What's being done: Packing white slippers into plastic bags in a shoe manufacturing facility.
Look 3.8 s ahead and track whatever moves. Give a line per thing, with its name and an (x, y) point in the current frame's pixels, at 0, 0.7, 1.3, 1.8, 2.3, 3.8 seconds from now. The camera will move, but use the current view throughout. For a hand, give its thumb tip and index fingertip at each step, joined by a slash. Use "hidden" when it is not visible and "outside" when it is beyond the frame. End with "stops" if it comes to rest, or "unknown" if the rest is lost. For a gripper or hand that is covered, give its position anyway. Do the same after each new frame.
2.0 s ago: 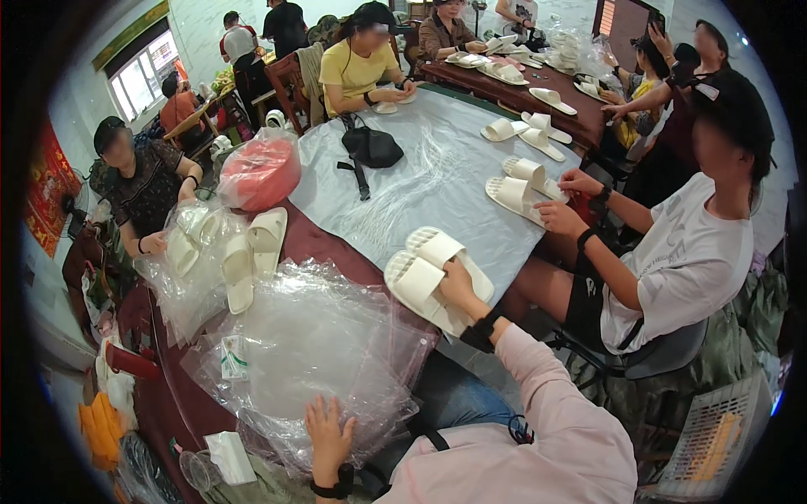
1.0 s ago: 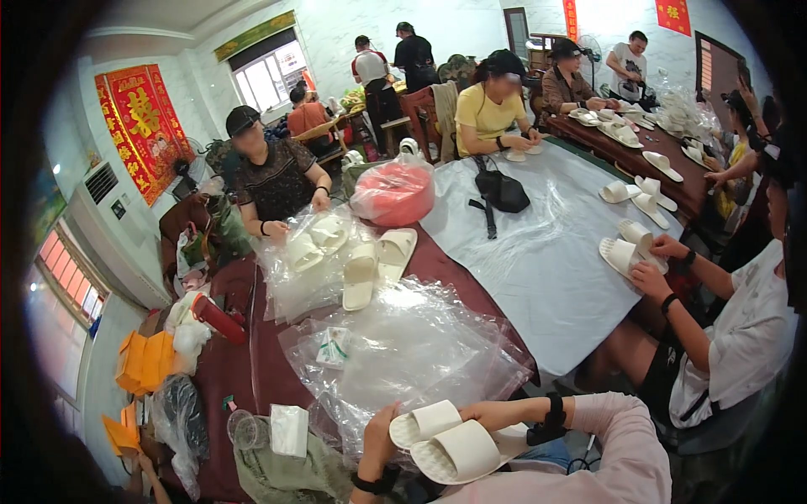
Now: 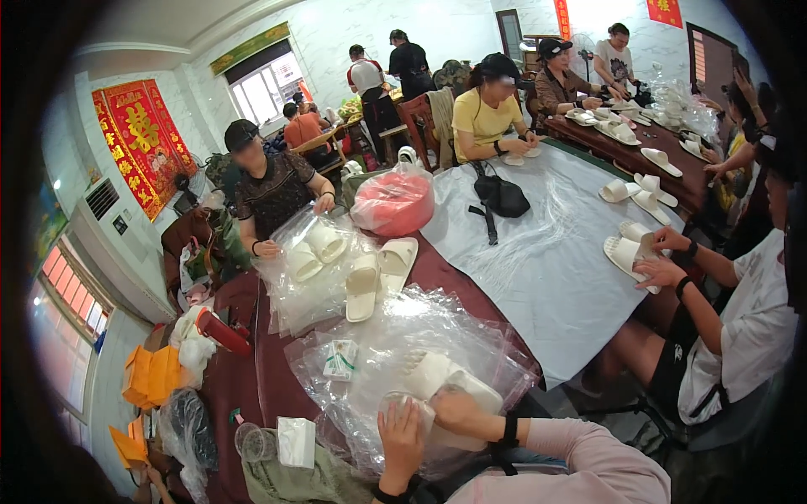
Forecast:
pair of white slippers: (448, 397) (411, 380) (416, 357) (423, 370) (417, 354) (521, 308)
clear plastic bag: (416, 375) (412, 390) (417, 380) (423, 374) (419, 360) (513, 299)
left hand: (418, 423)/(418, 406) (418, 439)/(402, 416) (429, 440)/(424, 414) (420, 435)/(400, 415) (409, 409)/(396, 393) (327, 380)/(313, 368)
right hand: (438, 413)/(437, 403) (412, 389)/(412, 381) (419, 375)/(418, 355) (444, 406)/(433, 380) (415, 335)/(408, 320) (447, 432)/(430, 405)

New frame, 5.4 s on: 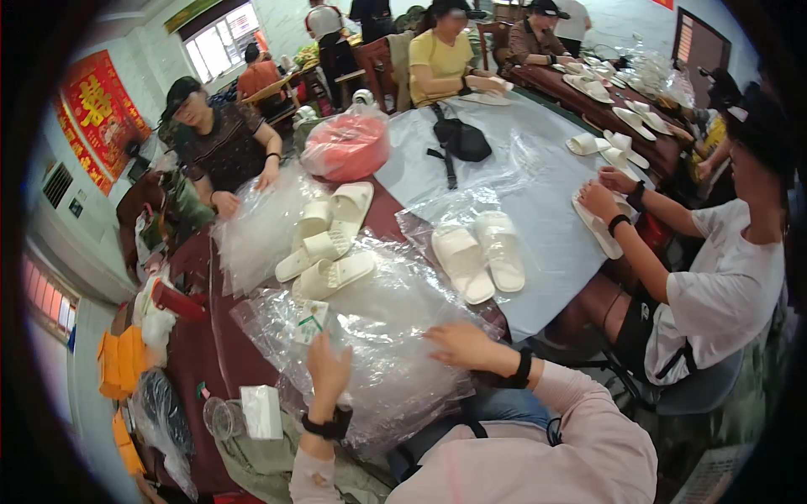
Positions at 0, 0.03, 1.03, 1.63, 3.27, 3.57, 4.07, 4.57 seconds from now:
pair of white slippers: (479, 256) (479, 256) (476, 255) (505, 261) outside (290, 503) hidden hidden
clear plastic bag: (470, 246) (470, 246) (466, 243) (492, 262) outside (290, 495) hidden hidden
pair of white slippers: (599, 220) (599, 220) (599, 220) (599, 220) (599, 220) (599, 220) (599, 220) (536, 275)
left hand: (346, 348)/(328, 330) (360, 354)/(341, 334) (463, 316)/(445, 296) (438, 294)/(448, 291) outside (337, 494)/(326, 491) (335, 443)/(326, 433) (358, 416)/(352, 402)
right hand: (433, 358)/(426, 337) (445, 348)/(442, 331) (514, 272)/(518, 268) (549, 228)/(538, 243) (328, 451)/(323, 458) (300, 481)/(294, 475) (322, 451)/(308, 435) (525, 289)/(539, 281)

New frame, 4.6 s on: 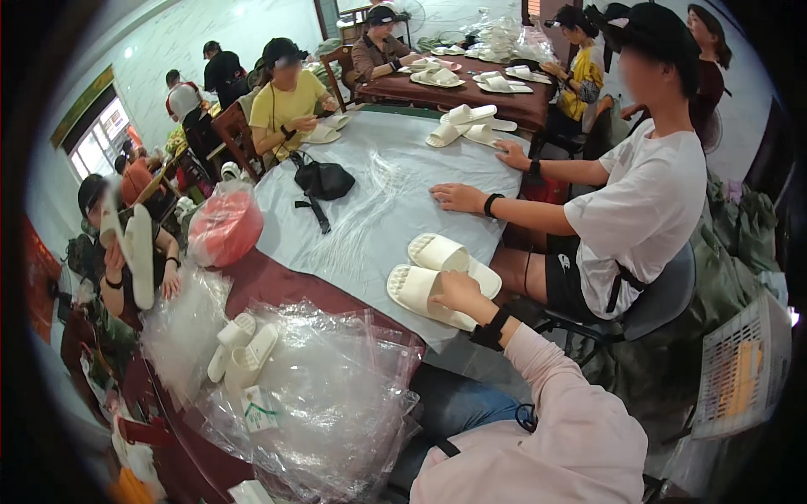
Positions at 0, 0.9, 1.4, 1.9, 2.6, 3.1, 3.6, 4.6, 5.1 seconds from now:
pair of white slippers: (441, 280) (398, 371) (401, 430) (407, 429) (403, 428) (402, 435) (405, 440) (404, 408) (395, 445)
left hand: (346, 473)/(333, 463) (352, 449)/(347, 431) (352, 442)/(341, 429) (350, 455)/(333, 434) (352, 458)/(346, 443) (337, 464)/(334, 446) (350, 460)/(339, 443) (300, 419)/(306, 410) (304, 427)/(319, 425)
right hand: (434, 298)/(446, 285) (401, 362)/(393, 362) (400, 425)/(396, 431) (404, 425)/(400, 432) (404, 424)/(394, 425) (400, 430)/(392, 431) (403, 434)/(391, 436) (401, 418)/(387, 417) (393, 445)/(379, 442)

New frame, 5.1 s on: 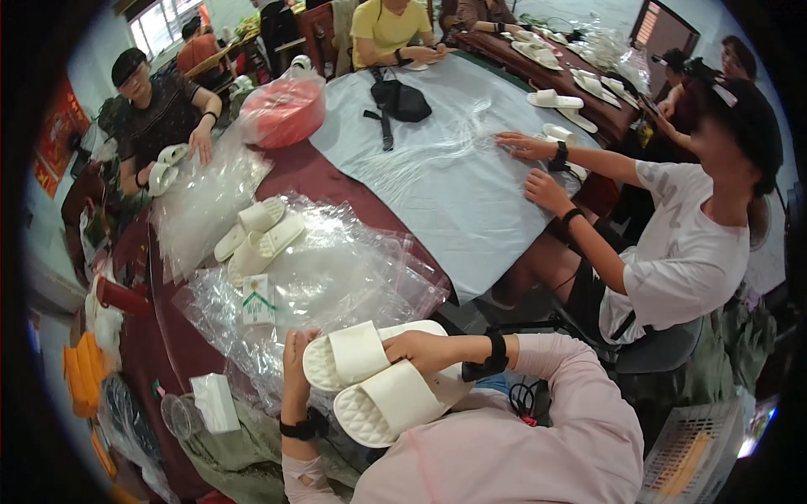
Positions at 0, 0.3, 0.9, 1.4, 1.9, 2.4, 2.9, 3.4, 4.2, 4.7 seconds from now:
pair of white slippers: (385, 381) (392, 379) (395, 344) (368, 316) (341, 292) (334, 282) (342, 263) (374, 241) (406, 256) (403, 261)
clear plastic bag: (328, 296) (335, 294) (330, 302) (333, 304) (334, 298) (329, 301) (338, 286) (378, 249) (405, 252) (406, 256)
small white and green box: (257, 300) (257, 300) (257, 300) (257, 300) (257, 300) (257, 300) (257, 300) (257, 300) (269, 294) (264, 282)
left hand: (300, 333)/(315, 336) (307, 337)/(314, 339) (328, 352)/(329, 322) (343, 350)/(343, 320) (362, 355)/(368, 323) (376, 357)/(380, 325) (391, 356)/(396, 321) (400, 366)/(381, 327) (321, 325)/(297, 304) (313, 310)/(287, 291)
right hand: (389, 379)/(374, 372) (397, 376)/(397, 370) (397, 347)/(394, 342) (351, 333)/(351, 324) (334, 302)/(333, 288) (337, 290)/(336, 279) (345, 273)/(348, 267) (382, 238)/(381, 233) (408, 255)/(411, 252) (409, 249)/(409, 250)

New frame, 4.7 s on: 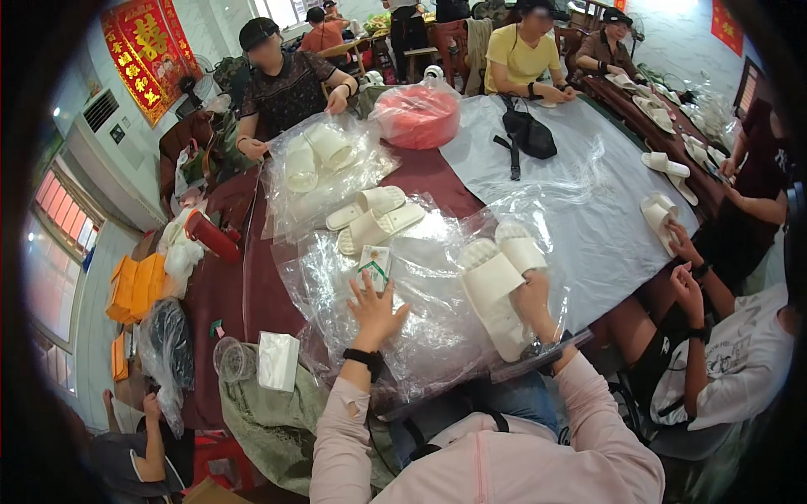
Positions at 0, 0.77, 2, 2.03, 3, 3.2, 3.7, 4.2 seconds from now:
pair of white slippers: (507, 287) (484, 292) (467, 286) (469, 289) (459, 282) (414, 278) (245, 382) (263, 473)
clear plastic bag: (511, 283) (490, 297) (478, 303) (478, 305) (465, 303) (433, 306) (255, 395) (265, 482)
left hand: (408, 308)/(388, 283) (475, 363)/(449, 324) (431, 331)/(448, 326) (432, 334)/(456, 334) (444, 346)/(479, 333) (409, 349)/(484, 330) (260, 401)/(288, 420) (283, 487)/(296, 498)
right hand: (515, 278)/(514, 278) (487, 306)/(486, 292) (530, 335)/(521, 319) (528, 331)/(517, 315) (478, 368)/(466, 358) (471, 391)/(460, 383) (457, 384)/(441, 376) (463, 348)/(445, 335)

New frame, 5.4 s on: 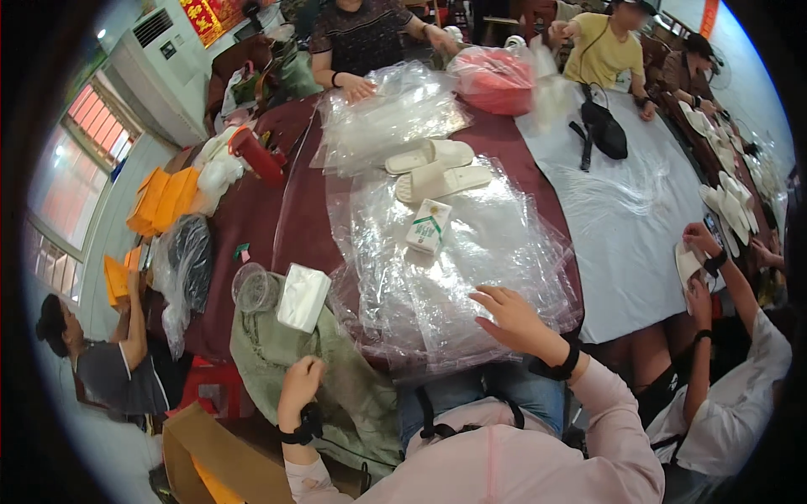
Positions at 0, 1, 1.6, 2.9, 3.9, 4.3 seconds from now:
small white and green box: (429, 227) (419, 215) (394, 209) (379, 210) stops
left hand: (318, 366)/(320, 368) (427, 235)/(407, 204) (378, 224)/(392, 195) (449, 347)/(449, 310) (456, 345)/(454, 309) (459, 345)/(457, 310)
right hand: (480, 319)/(475, 295) (475, 308)/(475, 275) (474, 304)/(474, 271) (483, 302)/(489, 268) (478, 263)/(477, 239) (422, 185)/(446, 167)

